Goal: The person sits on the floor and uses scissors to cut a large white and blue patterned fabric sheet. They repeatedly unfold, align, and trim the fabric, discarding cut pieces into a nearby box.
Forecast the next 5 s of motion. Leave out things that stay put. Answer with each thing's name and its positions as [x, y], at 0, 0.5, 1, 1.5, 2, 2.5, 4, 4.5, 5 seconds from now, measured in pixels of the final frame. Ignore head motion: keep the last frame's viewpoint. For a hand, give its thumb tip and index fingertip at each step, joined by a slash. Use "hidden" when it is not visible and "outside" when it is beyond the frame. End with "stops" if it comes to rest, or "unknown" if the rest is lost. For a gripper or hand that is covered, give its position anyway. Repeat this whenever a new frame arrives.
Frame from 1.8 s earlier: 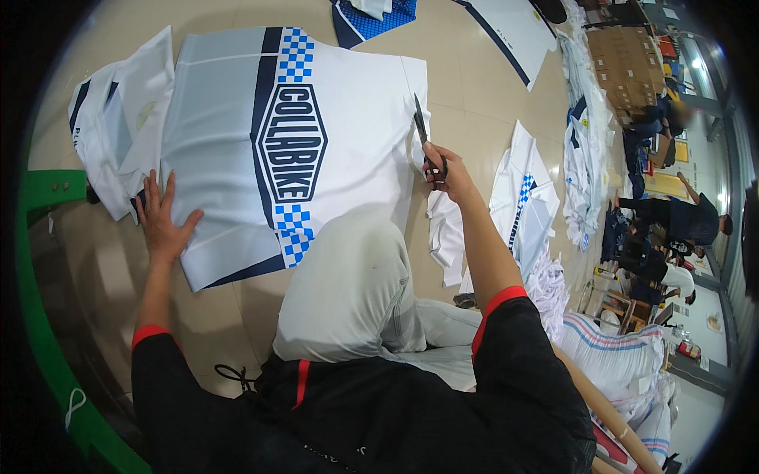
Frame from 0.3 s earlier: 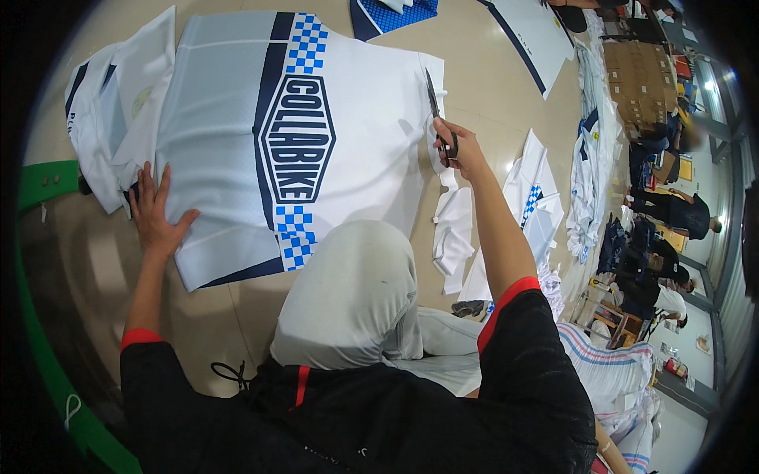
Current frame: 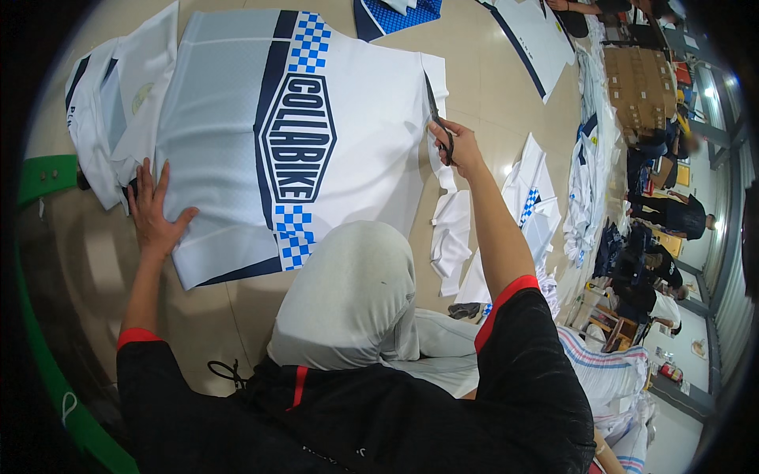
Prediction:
black scissors: [438, 120] [438, 103] [436, 106] [437, 99] [437, 93] [437, 109] [484, 324] [470, 320] [467, 298]
grey and white printed jersey panel: [291, 142] [291, 142] [291, 142] [291, 142] [291, 142] [291, 142] [358, 39] outside outside
right hand: [431, 122]/[431, 125] [430, 105]/[431, 110] [429, 109]/[429, 112] [431, 103]/[431, 109] [429, 97]/[435, 99] [432, 109]/[428, 117] [479, 339]/[469, 320] [457, 341]/[461, 319] [456, 313]/[458, 296]

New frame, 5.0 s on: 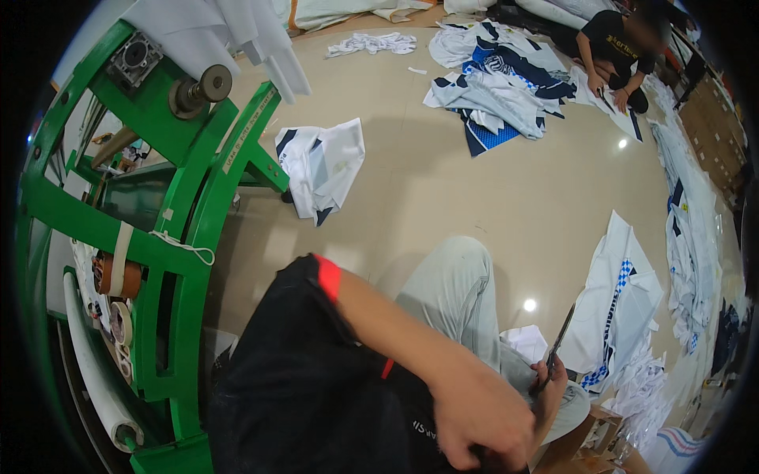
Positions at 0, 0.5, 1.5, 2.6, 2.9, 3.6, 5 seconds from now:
black scissors: [555, 350] [552, 350] [544, 349] [510, 215] [559, 300] [594, 322] [573, 247]
navy and white printed jersey panel: [614, 302] [614, 302] [614, 302] [592, 288] [589, 292] [531, 238] [458, 169]
left hand: outside outside outside [451, 205]/[445, 199] [498, 250]/[495, 235] [398, 134]/[406, 139] [363, 195]/[345, 181]
right hand: [542, 359]/[549, 352] [539, 359]/[549, 350] [532, 356]/[539, 346] [496, 233]/[515, 233] [537, 311]/[556, 316] [578, 311]/[587, 318] [556, 250]/[571, 255]

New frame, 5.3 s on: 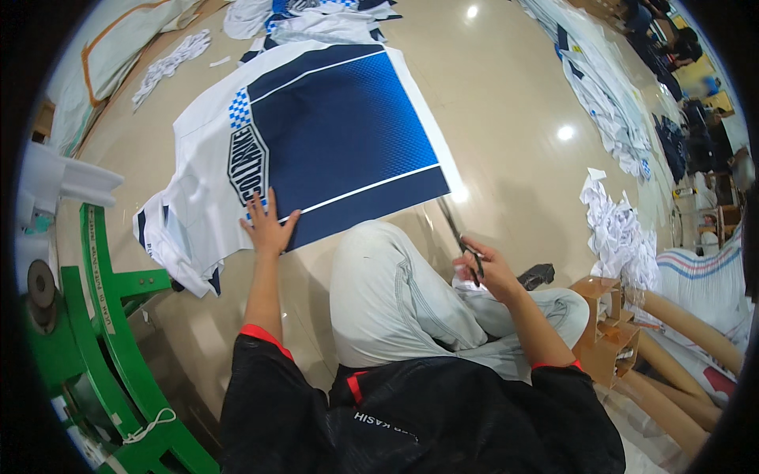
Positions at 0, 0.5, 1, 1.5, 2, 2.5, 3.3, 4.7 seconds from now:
black scissors: [460, 242] [461, 237] [463, 235] [462, 235] [460, 227] [453, 206] [451, 196] [436, 155]
navy and white printed jersey panel: [308, 145] [313, 161] stops
left hand: [298, 213]/[269, 190] [322, 219]/[294, 200] [322, 219]/[293, 202] unknown
right hand: [465, 254]/[464, 238] [460, 251]/[462, 237] [462, 246]/[463, 234] [460, 246]/[463, 234] [455, 233]/[461, 222] [452, 216]/[456, 210] [445, 202]/[452, 198] [428, 153]/[437, 159]

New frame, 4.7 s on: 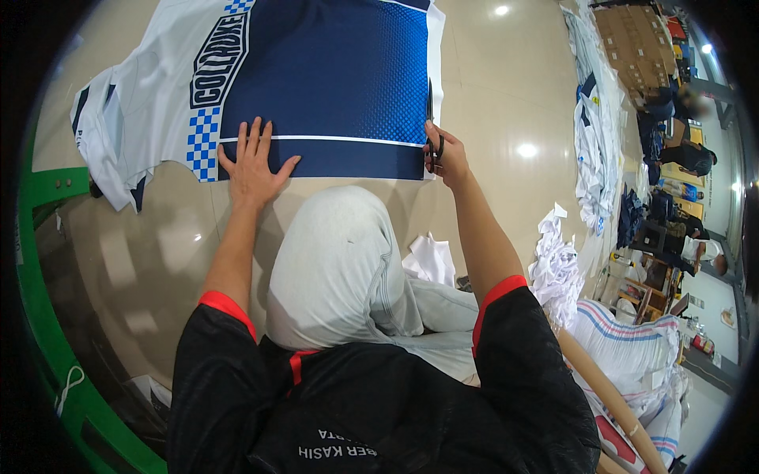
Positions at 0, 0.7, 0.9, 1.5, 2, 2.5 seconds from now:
black scissors: [432, 128] [432, 114] [432, 103] [435, 81] [432, 76] [431, 71]
right hand: [427, 123]/[427, 131] [425, 111]/[425, 118] [428, 98]/[426, 109] [430, 77]/[427, 89] [426, 73]/[427, 84] [426, 67]/[423, 77]

